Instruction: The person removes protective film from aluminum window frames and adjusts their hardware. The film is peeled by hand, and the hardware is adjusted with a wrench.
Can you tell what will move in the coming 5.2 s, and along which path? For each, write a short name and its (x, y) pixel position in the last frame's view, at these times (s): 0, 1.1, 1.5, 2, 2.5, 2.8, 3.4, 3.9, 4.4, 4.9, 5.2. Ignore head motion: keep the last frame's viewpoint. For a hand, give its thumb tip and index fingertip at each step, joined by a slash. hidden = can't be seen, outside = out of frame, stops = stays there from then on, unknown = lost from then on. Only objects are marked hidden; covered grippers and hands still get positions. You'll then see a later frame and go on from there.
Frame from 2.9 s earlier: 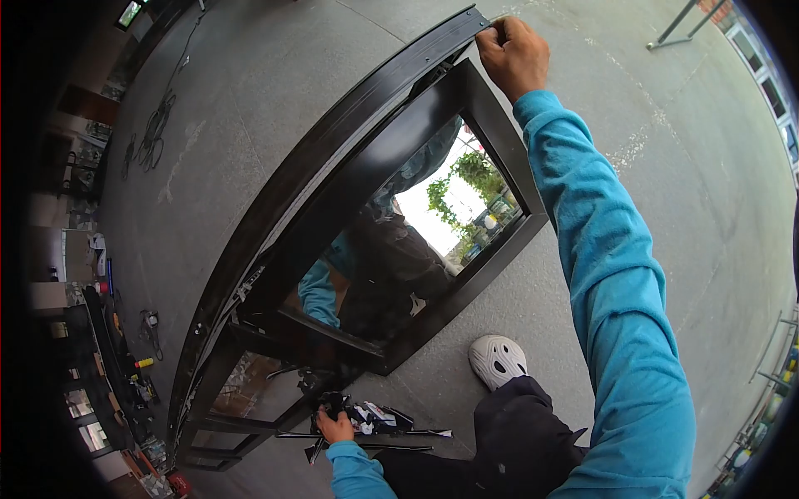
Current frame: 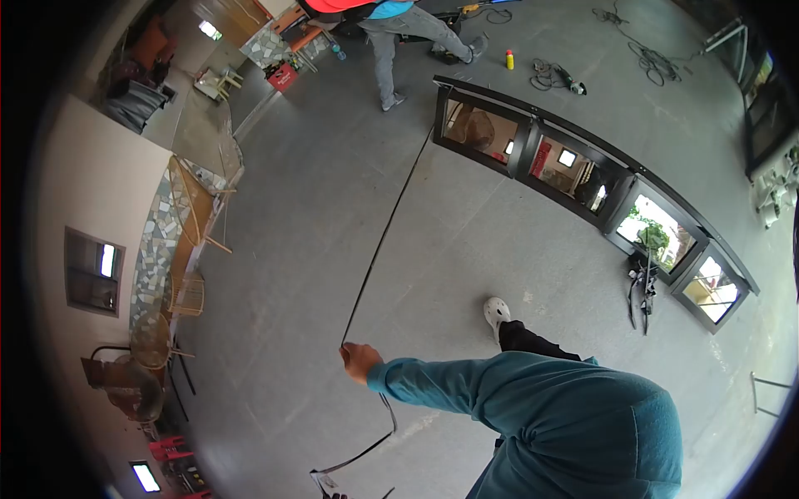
long black-and-white film strip: hidden (206, 245) (258, 156) (310, 58) (337, 51) (351, 76) (348, 79) (357, 77) (366, 75) (366, 80) (377, 83)

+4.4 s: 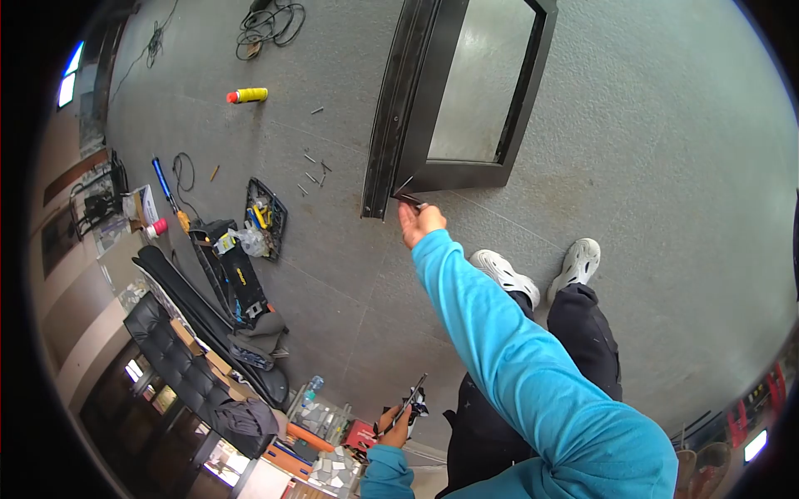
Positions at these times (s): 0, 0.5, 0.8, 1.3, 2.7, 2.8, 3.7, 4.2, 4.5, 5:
black aluminum four-pane window frame: (456, 87) (456, 87) (456, 87) (456, 87) outside outside outside outside stops
long black-and-white film strip: (407, 407) (417, 402) (430, 382) (655, 326) outside outside outside hidden hidden hidden
left hand: (408, 407)/(406, 411) (419, 408)/(415, 409) (443, 382)/(432, 381) (631, 390)/(605, 349) outside stops
right hand: (420, 203)/(413, 197) (475, 225)/(479, 223) (591, 286)/(589, 281) (671, 312)/(674, 293) outside outside (608, 10)/(608, 16) unknown

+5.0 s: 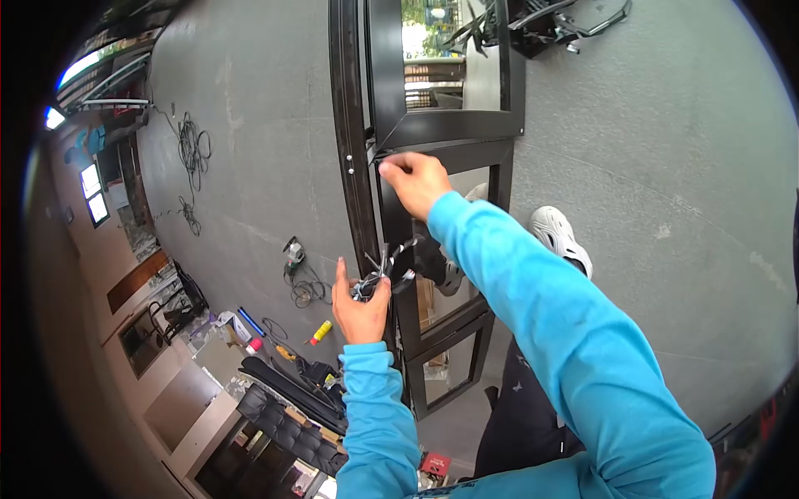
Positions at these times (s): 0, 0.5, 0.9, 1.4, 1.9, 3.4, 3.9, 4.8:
black aluminum four-pane window frame: (431, 156) (435, 145) (439, 150) (433, 149) (432, 150) (435, 46) stops
large bundle of peeled black film: (556, 25) (556, 25) (556, 25) (556, 25) (556, 25) (556, 25) (577, 0) hidden
long black-and-white film strip: (371, 282) (366, 270) (368, 268) (369, 264) (369, 264) outside hidden hidden
left hand: (382, 280)/(356, 270) (381, 262)/(353, 246) (381, 261)/(356, 246) (380, 258)/(357, 248) (381, 259)/(358, 250) (560, 53)/(541, 72) outside outside
right hand: (388, 171)/(390, 168) (372, 157)/(378, 154) (372, 160)/(377, 160) (378, 152)/(383, 156) (374, 154)/(379, 154) outside outside unknown

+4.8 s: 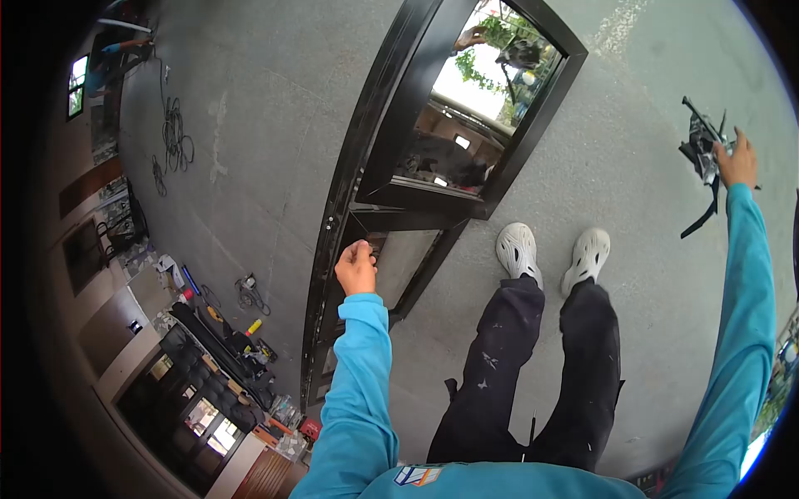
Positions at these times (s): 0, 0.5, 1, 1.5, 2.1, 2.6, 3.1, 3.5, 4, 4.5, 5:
black aluminum four-pane window frame: (406, 206) (402, 201) (391, 204) (393, 203) (398, 202) (396, 202) (398, 201) (395, 202) (401, 200) (402, 203) (394, 174)
short black-and-white film strip: hidden hidden hidden hidden hidden hidden hidden hidden (356, 209) (451, 220) (626, 240)
left hand: (365, 242)/(364, 242) (333, 234)/(318, 223) (334, 235)/(320, 220) (335, 234)/(321, 220) (334, 233)/(324, 221) (334, 233)/(324, 222) (334, 234)/(324, 222) (335, 233)/(323, 219) (334, 234)/(323, 222) (332, 234)/(320, 222) (507, 296)/(471, 220)
right hand: (716, 146)/(731, 131) (353, 222)/(355, 220) (350, 219)/(353, 218) (348, 218)/(354, 219) (351, 217)/(351, 214) (351, 215)/(351, 213) (352, 217)/(352, 215) (350, 218)/(353, 216) (353, 214)/(352, 215) (473, 229)/(473, 227) (580, 305)/(581, 301)

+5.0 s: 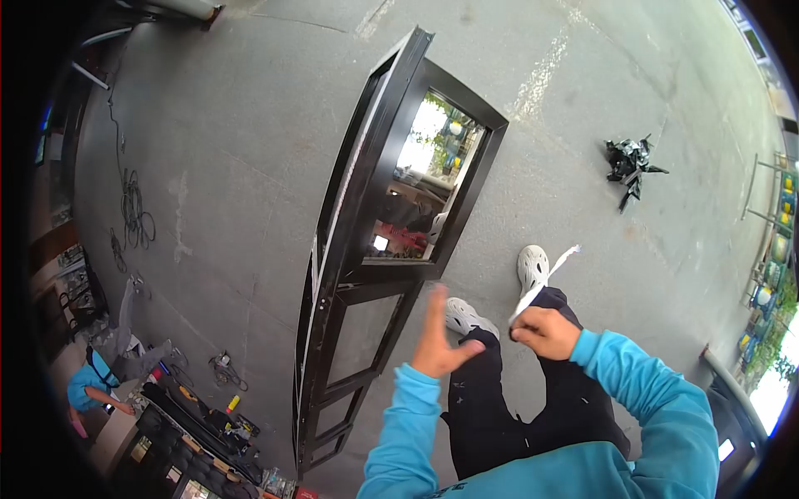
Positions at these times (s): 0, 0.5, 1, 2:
black aluminum four-pane window frame: (381, 268) (419, 149) (423, 145) (434, 142)
short black-and-white film strip: (543, 282) (396, 110) (391, 93) (405, 80)
short black-and-white film strip: hidden (437, 43) (432, 37) (616, 108)
left hand: (470, 335)/(438, 292) (422, 101)/(384, 102) (417, 91)/(382, 92) (428, 75)/(394, 84)
right hand: (520, 330)/(521, 327) (453, 38)/(441, 48) (439, 30)/(426, 41) (613, 129)/(612, 126)

